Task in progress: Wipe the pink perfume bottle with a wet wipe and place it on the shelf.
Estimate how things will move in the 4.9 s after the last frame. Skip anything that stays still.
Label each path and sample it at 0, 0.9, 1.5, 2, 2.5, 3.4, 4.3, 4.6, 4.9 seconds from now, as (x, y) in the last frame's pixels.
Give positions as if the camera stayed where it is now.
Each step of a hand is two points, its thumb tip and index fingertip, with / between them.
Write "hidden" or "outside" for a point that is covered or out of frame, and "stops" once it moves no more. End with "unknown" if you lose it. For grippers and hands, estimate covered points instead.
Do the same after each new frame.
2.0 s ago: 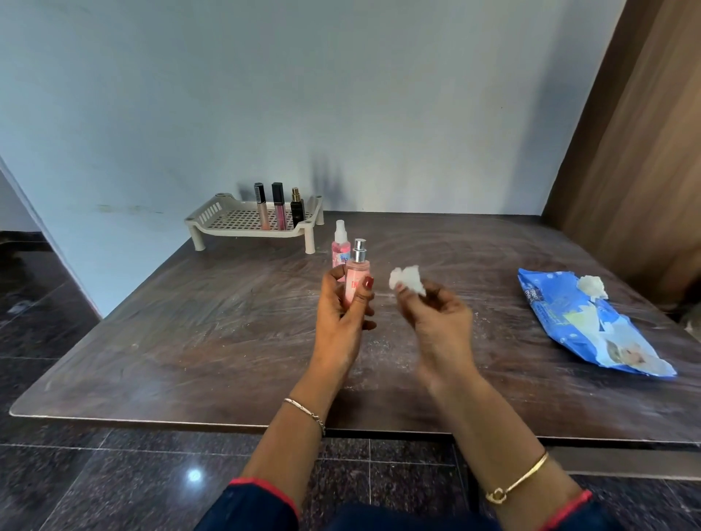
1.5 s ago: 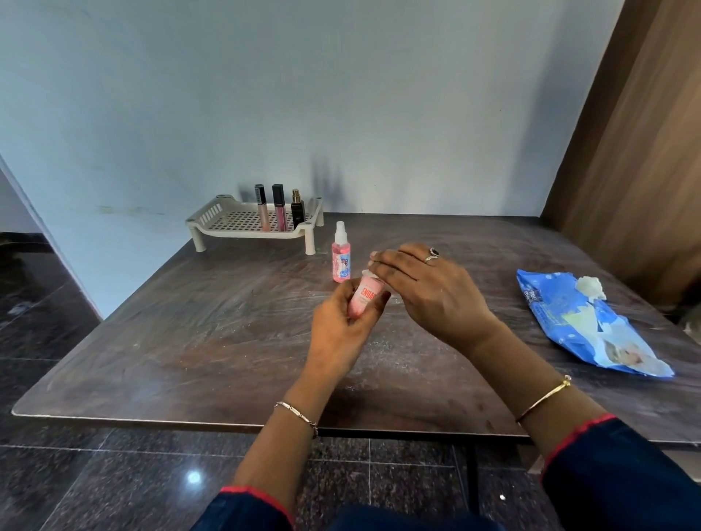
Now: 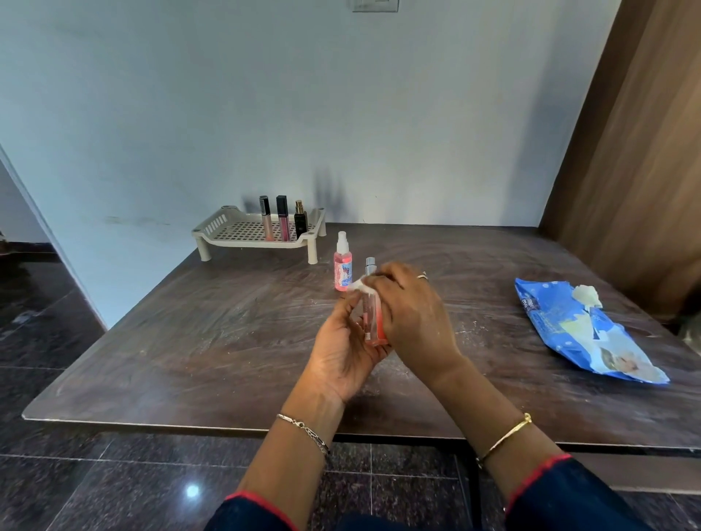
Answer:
pink perfume bottle with silver cap: (372, 304) (363, 303) (348, 301) (357, 308) (342, 303) (375, 286) (346, 291) (315, 290) (264, 272)
crumpled white wet wipe: (361, 286) (360, 293) (362, 334) (348, 301) (355, 335) (400, 312) (381, 311) (361, 301) (327, 295)
left hand: (367, 291)/(382, 284) (365, 285)/(389, 282) (345, 283)/(370, 283) (363, 291)/(377, 284) (313, 275)/(350, 280) (385, 283)/(375, 264) (363, 293)/(345, 268) (327, 283)/(306, 270) (279, 264)/(263, 257)
right hand: (375, 294)/(367, 281) (380, 301)/(362, 288) (385, 335)/(372, 323) (374, 306)/(351, 292) (372, 344)/(358, 330) (392, 313)/(390, 309) (374, 311)/(371, 310) (357, 298)/(359, 299) (322, 300)/(322, 288)

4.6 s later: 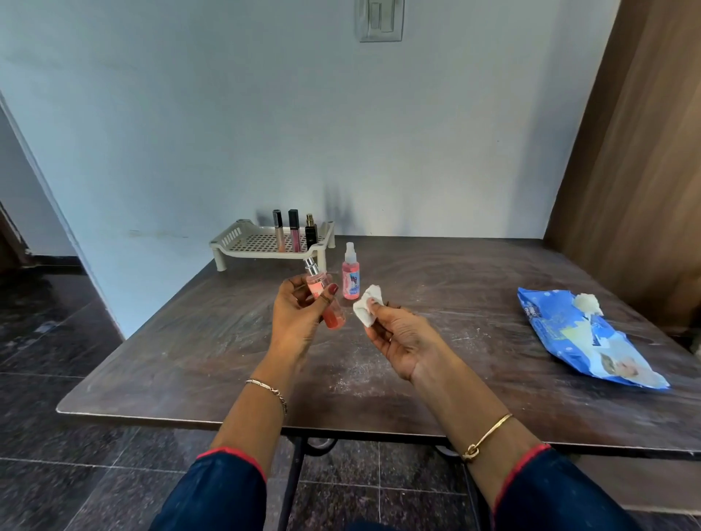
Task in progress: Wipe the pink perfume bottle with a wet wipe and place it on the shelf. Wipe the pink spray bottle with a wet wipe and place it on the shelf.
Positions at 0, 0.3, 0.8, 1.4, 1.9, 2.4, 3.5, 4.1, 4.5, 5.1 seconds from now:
pink perfume bottle with silver cap: (324, 296) (278, 279) (252, 226) (261, 230) stops
pink spray bottle with white nozzle: (350, 274) (350, 274) (350, 274) (350, 274) (350, 274) (350, 274) (408, 327) (419, 325) (424, 323) (425, 319)
crumpled white wet wipe: (367, 305) (335, 301) (294, 276) (291, 274) (291, 272) (322, 281) (430, 316) (425, 306) (417, 367) (418, 352)
left hand: (335, 289)/(316, 277) (291, 272)/(276, 265) (260, 223)/(246, 212) (268, 229)/(260, 222) (268, 223)/(246, 210) (345, 235)/(344, 229) (410, 288)/(405, 286) (433, 288)/(416, 285) (443, 289)/(429, 285) (444, 283)/(426, 282)
right hand: (363, 303)/(365, 304) (330, 305)/(331, 294) (292, 281)/(287, 275) (289, 278)/(284, 272) (290, 276)/(285, 270) (321, 286)/(316, 279) (427, 317)/(434, 306) (430, 322)/(427, 308) (428, 367)/(415, 360) (435, 368)/(420, 357)

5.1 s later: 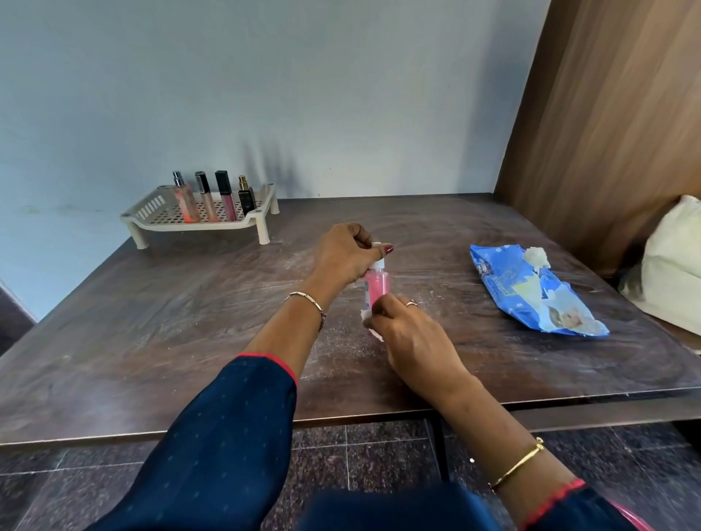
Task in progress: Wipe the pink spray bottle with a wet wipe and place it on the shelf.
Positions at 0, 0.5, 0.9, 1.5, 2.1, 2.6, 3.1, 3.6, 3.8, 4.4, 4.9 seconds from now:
pink spray bottle with white nozzle: (377, 287) (376, 291) (365, 289) (349, 288) (333, 295) (330, 297) (313, 294) (306, 299) (307, 298) (292, 301) (312, 312)
crumpled white wet wipe: (370, 324) (367, 328) (365, 332) (349, 326) (326, 300) (324, 284) (323, 333) (315, 324) (310, 336) (306, 338) (303, 297)
left hand: (395, 246)/(375, 247) (392, 247)/(373, 247) (369, 247)/(361, 246) (357, 261)/(353, 249) (332, 263)/(331, 249) (330, 261)/(335, 250) (317, 263)/(317, 251) (301, 268)/(303, 252) (304, 268)/(309, 251) (276, 270)/(281, 256) (303, 284)/(306, 271)
right hand: (388, 339)/(371, 329) (379, 289)/(363, 274) (379, 340)/(361, 332) (358, 334)/(344, 321) (345, 319)/(329, 307) (339, 291)/(321, 280) (334, 334)/(317, 328) (322, 334)/(310, 320) (318, 339)/(304, 326) (319, 344)/(300, 332) (312, 298)/(303, 294)

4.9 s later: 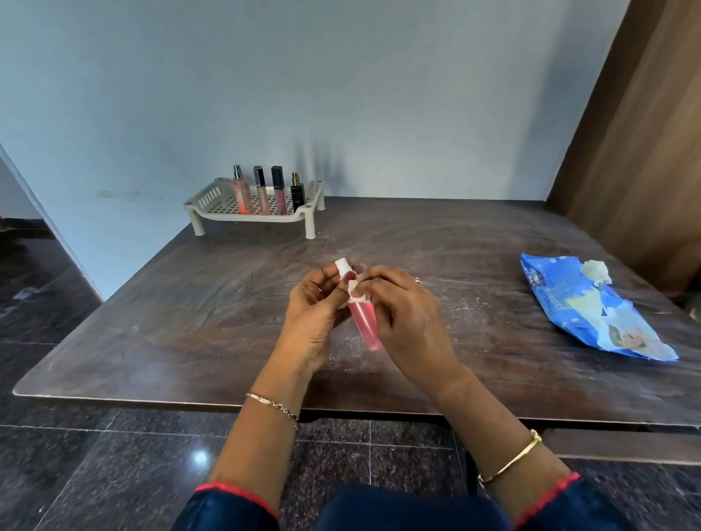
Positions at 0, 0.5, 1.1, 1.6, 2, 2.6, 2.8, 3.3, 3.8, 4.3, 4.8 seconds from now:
pink spray bottle with white nozzle: (360, 308) (370, 307) (376, 285) (374, 289) (382, 281) (383, 294) (377, 298) (379, 299) (381, 305) (382, 307) (362, 293)
crumpled white wet wipe: (357, 291) (365, 290) (383, 304) (410, 316) (410, 312) (392, 255) (383, 264) (391, 273) (393, 260) (390, 266) (365, 309)
left hand: (356, 279)/(358, 267) (364, 279)/(366, 260) (369, 270)/(363, 250) (353, 264)/(344, 253) (367, 263)/(353, 240) (389, 294)/(393, 272) (373, 287)/(396, 286) (366, 286)/(389, 294) (374, 290)/(394, 308) (374, 283)/(397, 306) (357, 285)/(381, 291)
right hand: (366, 293)/(356, 289) (377, 307)/(368, 302) (407, 309)/(391, 291) (404, 321)/(407, 306) (409, 306)/(403, 305) (398, 262)/(394, 246) (393, 278)/(382, 256) (395, 282)/(387, 261) (414, 281)/(396, 260) (397, 289)/(387, 268) (372, 335)/(361, 318)

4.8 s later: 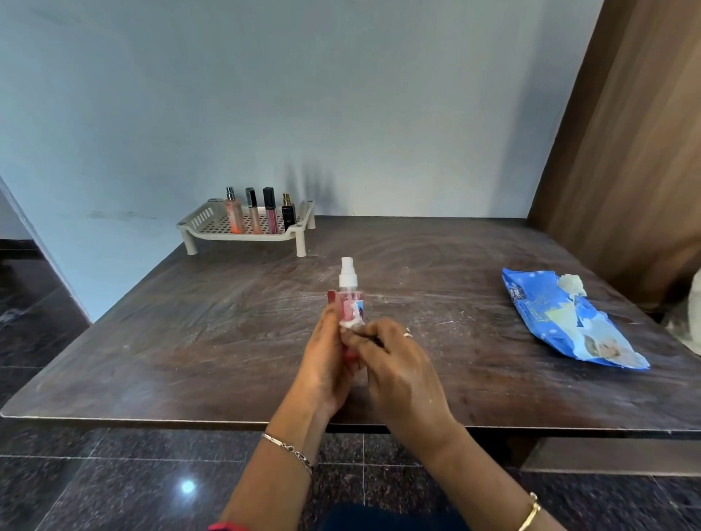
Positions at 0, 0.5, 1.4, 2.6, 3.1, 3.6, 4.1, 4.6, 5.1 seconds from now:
pink spray bottle with white nozzle: (349, 309) (350, 314) (325, 311) (317, 293) (315, 295) (320, 289) (209, 211) (202, 193) (211, 209)
crumpled white wet wipe: (352, 324) (347, 309) (324, 343) (354, 314) (361, 318) (377, 339) stops
left hand: (345, 300)/(368, 306) (341, 295)/(368, 298) (317, 289)/(342, 302) (300, 271)/(319, 269) (316, 281)/(317, 282) (331, 285)/(322, 278) (226, 204)/(214, 203) (214, 187)/(203, 188) (221, 200)/(207, 203)
right hand: (359, 349)/(348, 333) (359, 322)/(344, 307) (346, 351)/(322, 338) (351, 316)/(354, 302) (364, 321)/(370, 311) (354, 292)/(337, 275) (222, 193)/(215, 174) (205, 170)/(190, 157) (205, 177)/(202, 178)

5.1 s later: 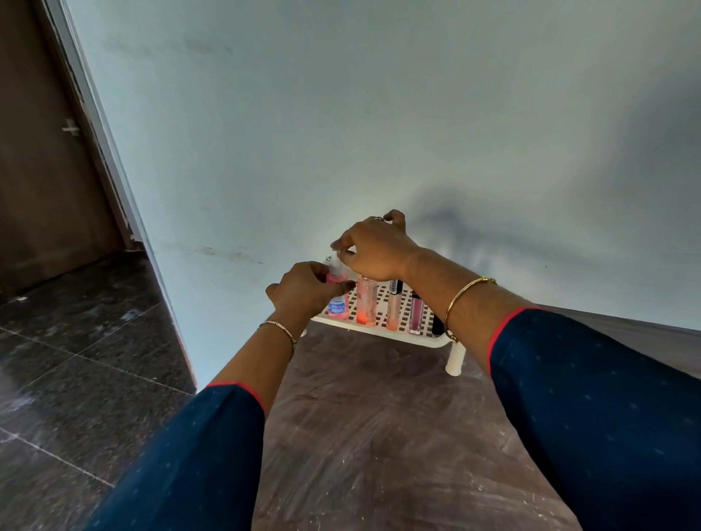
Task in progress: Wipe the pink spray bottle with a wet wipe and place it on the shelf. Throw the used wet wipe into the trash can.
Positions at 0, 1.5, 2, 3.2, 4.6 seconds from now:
left hand: (351, 274)/(331, 272) outside/(549, 473) outside outside unknown
right hand: (340, 245)/(333, 244) outside/(575, 489) outside outside unknown

